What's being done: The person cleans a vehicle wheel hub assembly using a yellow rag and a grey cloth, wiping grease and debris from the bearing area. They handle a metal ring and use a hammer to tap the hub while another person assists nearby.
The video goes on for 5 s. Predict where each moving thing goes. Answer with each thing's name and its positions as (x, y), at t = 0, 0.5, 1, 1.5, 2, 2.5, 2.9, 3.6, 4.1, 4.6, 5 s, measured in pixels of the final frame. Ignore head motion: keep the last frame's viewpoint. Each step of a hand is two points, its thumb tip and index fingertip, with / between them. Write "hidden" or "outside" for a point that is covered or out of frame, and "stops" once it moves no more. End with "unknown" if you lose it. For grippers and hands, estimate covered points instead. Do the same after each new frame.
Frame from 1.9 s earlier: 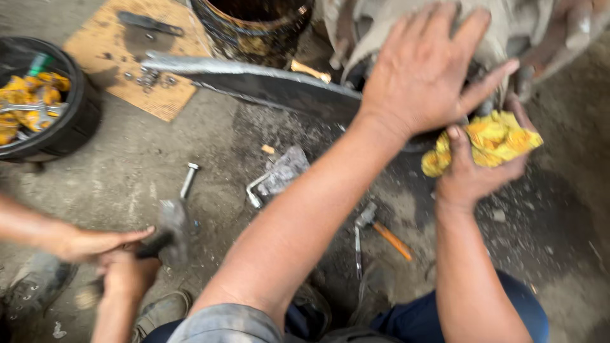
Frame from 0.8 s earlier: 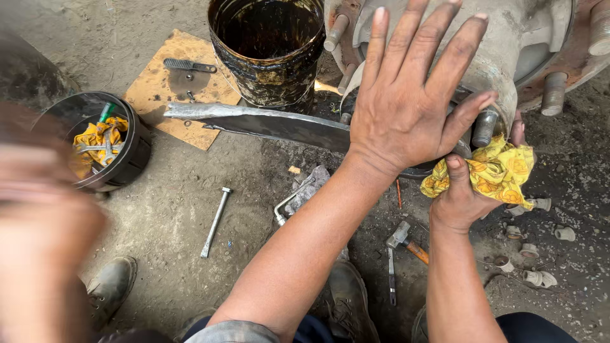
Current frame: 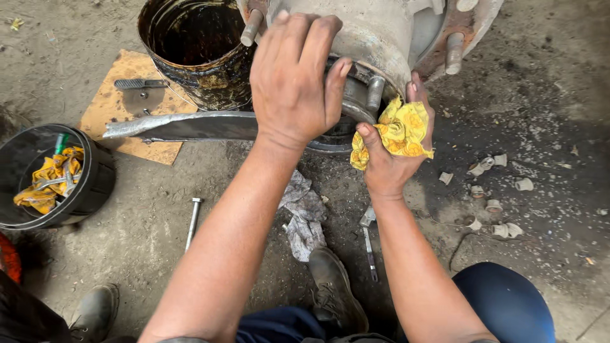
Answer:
yellow patterned rag: (396, 131) (396, 132) (395, 132) (397, 128) (398, 128) (398, 126) (400, 126) (421, 151) (391, 159) (398, 153) (399, 152)
large flat-handled hub socket wrench: (240, 126) (240, 126) (240, 126) (240, 126) (240, 126) (240, 126) (310, 134) (308, 135) (295, 148) (275, 129) (279, 130)
left hand: (349, 58)/(333, 17) (337, 54)/(310, 8) (331, 53)/(317, 37) (317, 52)/(293, 19) (319, 56)/(298, 25) (273, 73)/(256, 38) (290, 151)/(272, 145) (305, 118)/(297, 124) (293, 140)/(284, 142) (302, 124)/(276, 116) (313, 121)/(274, 120)
right hand: (357, 126)/(408, 90) (354, 123)/(408, 88) (356, 123)/(405, 93) (355, 117)/(410, 82) (356, 119)/(412, 84) (355, 117)/(412, 80) (361, 119)/(411, 82) (389, 145)/(413, 125) (362, 162)/(398, 139) (365, 156)/(407, 117) (367, 157)/(404, 122)

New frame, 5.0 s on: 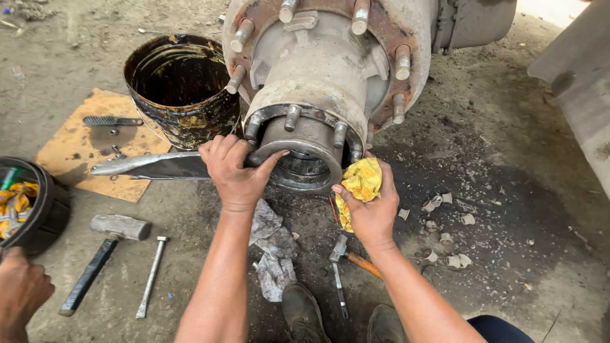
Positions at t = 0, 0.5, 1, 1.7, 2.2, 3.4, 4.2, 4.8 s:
yellow patterned rag: (360, 184) (354, 177) (320, 217) (269, 219) (287, 238) (358, 180) (362, 179) (288, 227)
large flat-handled hub socket wrench: (255, 162) (270, 156) (276, 167) (272, 183) (235, 163) (234, 161) (278, 179) (279, 182)
left hand: (286, 155)/(251, 153) (266, 143)/(222, 135) (266, 147)/(225, 119) (212, 221)/(253, 216) (154, 147)/(172, 143) (152, 155)/(147, 171) (245, 185)/(233, 179) (232, 178)/(239, 195)
right hand: (333, 188)/(363, 159) (326, 176)/(363, 154) (307, 214)/(317, 199) (273, 196)/(270, 191) (272, 232)/(278, 214) (336, 171)/(369, 144) (342, 169)/(368, 144) (288, 211)/(288, 207)

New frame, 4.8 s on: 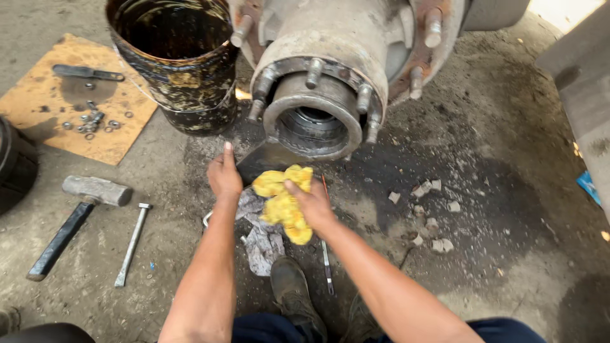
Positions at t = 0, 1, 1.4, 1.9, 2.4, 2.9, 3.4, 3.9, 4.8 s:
yellow patterned rag: (285, 200) (459, 234) (609, 251) outside outside (464, 206) (356, 266) (330, 311) (310, 232)
large flat-handled hub socket wrench: (278, 152) (359, 164) (408, 157) (417, 102) (292, 70) (254, 133) (306, 179) (287, 274) (299, 164)
left hand: (229, 145)/(234, 164) (371, 195)/(402, 191) (412, 174)/(493, 164) (511, 162)/(488, 143) outside (156, 115)/(184, 113) (244, 193)/(264, 178) (212, 225)/(239, 217) (278, 214)/(307, 211)
right hand: (286, 183)/(286, 180) (459, 220)/(466, 214) outside outside outside (489, 181)/(505, 171) (377, 228)/(358, 233) (360, 268)/(331, 269) (327, 217)/(316, 210)

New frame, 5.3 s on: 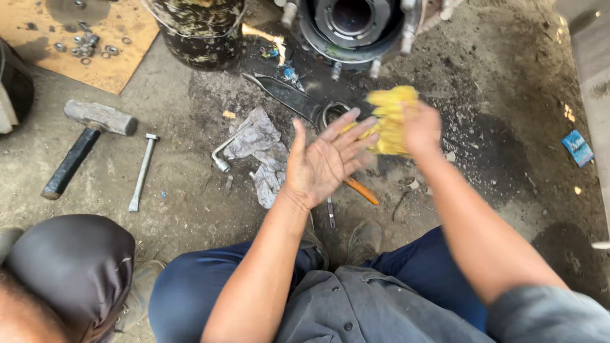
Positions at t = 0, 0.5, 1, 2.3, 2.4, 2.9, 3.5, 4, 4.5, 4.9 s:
yellow patterned rag: (391, 119) (477, 292) (454, 258) stops
grey stained cloth: (262, 152) (262, 152) (265, 147) (313, 142) (327, 135) (341, 144) (370, 120) (319, 158) (328, 51) (317, 42)
left hand: (298, 126)/(354, 122) (288, 191)/(271, 189) (278, 163)/(267, 160) (299, 106)/(292, 96) (304, 103)/(297, 92) (292, 133)/(267, 117) (320, 150)/(314, 149) (291, 156)/(296, 152) (354, 67)/(336, 51) (362, 45)/(327, 49)
right hand: (403, 105)/(399, 102) outside/(447, 325) (382, 226)/(373, 209) (351, 184)/(342, 152) (328, 164)/(328, 123) (354, 117)/(338, 115) (404, 95)/(376, 92) (372, 113)/(374, 102) (371, 117)/(373, 100) (374, 120)/(372, 109)

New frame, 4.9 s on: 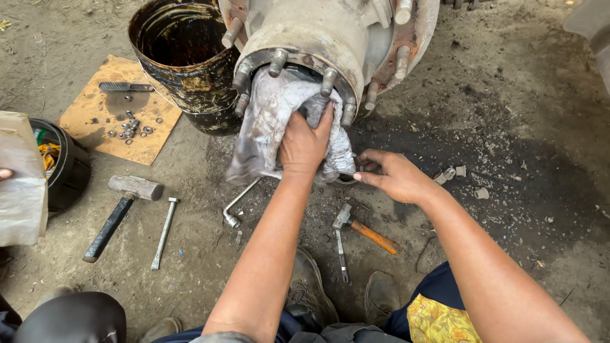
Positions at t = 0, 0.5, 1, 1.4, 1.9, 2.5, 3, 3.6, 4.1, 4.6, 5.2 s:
grey stained cloth: (281, 116) (287, 113) (291, 113) (289, 107) (282, 111) (298, 128) (284, 117) (282, 105) (285, 112) (286, 120) (291, 149)
left hand: (333, 108)/(303, 115) (336, 97)/(298, 100) (299, 67)/(266, 87) (324, 108)/(290, 96) (325, 103)/(278, 87) (269, 108)/(289, 108) (310, 110)/(273, 82) (312, 108)/(262, 79) (306, 107)/(265, 69) (283, 110)/(235, 78) (312, 130)/(275, 86)
right hand: (356, 177)/(358, 163) (345, 179)/(351, 162) (345, 179)/(352, 158) (347, 181)/(348, 166) (348, 188)/(347, 171) (350, 187)/(353, 163) (359, 195)/(360, 178) (357, 199)/(357, 181) (355, 200)/(354, 182) (347, 208)/(346, 189) (315, 236)/(308, 215)

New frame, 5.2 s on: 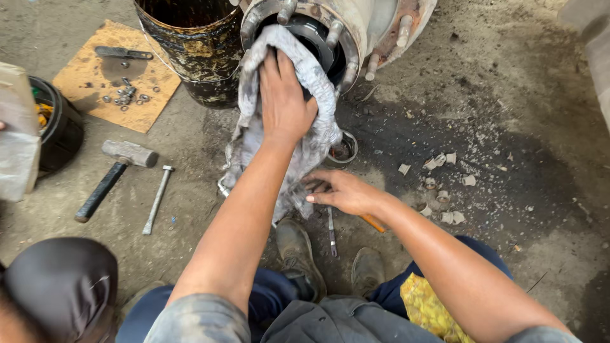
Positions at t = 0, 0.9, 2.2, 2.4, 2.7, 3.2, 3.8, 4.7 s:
grey stained cloth: (291, 114) (292, 59) (294, 57) (291, 58) (286, 58) (301, 65) (241, 156) (159, 63)
left hand: (312, 97)/(279, 48) (300, 51)/(279, 50) (318, 54)/(273, 37) (321, 49)/(272, 33) (300, 33)/(266, 41) (284, 47)/(308, 67) (210, 125)/(211, 108) (73, 44)/(102, 17)
right hand: (309, 200)/(304, 182) (340, 68)/(276, 68) (339, 54)/(296, 40) (337, 49)/(303, 41) (326, 40)/(293, 36) (335, 70)/(324, 67) (262, 164)/(255, 173) (344, 163)/(335, 159)

